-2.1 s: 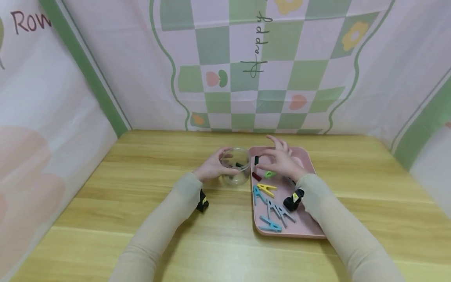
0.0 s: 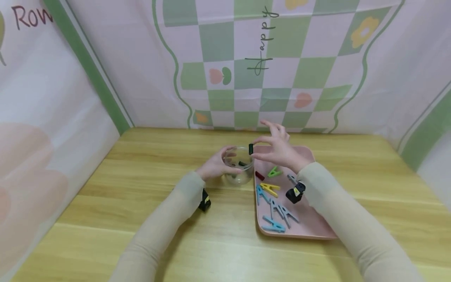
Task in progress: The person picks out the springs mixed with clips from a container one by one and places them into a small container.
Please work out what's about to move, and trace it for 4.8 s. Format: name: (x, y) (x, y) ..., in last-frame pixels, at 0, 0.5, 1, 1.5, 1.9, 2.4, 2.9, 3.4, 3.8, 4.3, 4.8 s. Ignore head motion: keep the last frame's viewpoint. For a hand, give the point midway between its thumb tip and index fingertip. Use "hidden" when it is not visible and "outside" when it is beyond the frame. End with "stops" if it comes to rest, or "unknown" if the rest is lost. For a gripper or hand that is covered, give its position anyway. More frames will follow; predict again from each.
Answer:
black spring: (251, 149) (247, 152) (240, 181) stops

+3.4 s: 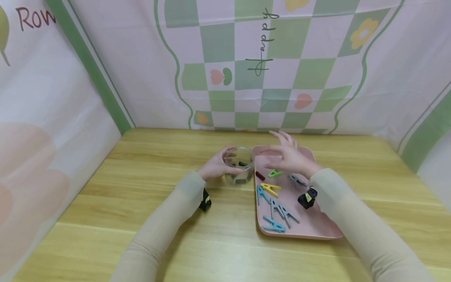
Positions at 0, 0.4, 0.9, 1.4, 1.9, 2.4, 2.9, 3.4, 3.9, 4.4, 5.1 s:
right hand: (272, 158) (273, 164) (272, 171) (270, 176) (270, 176) (270, 176) (270, 176) (270, 177) (271, 176) (271, 176) (272, 173)

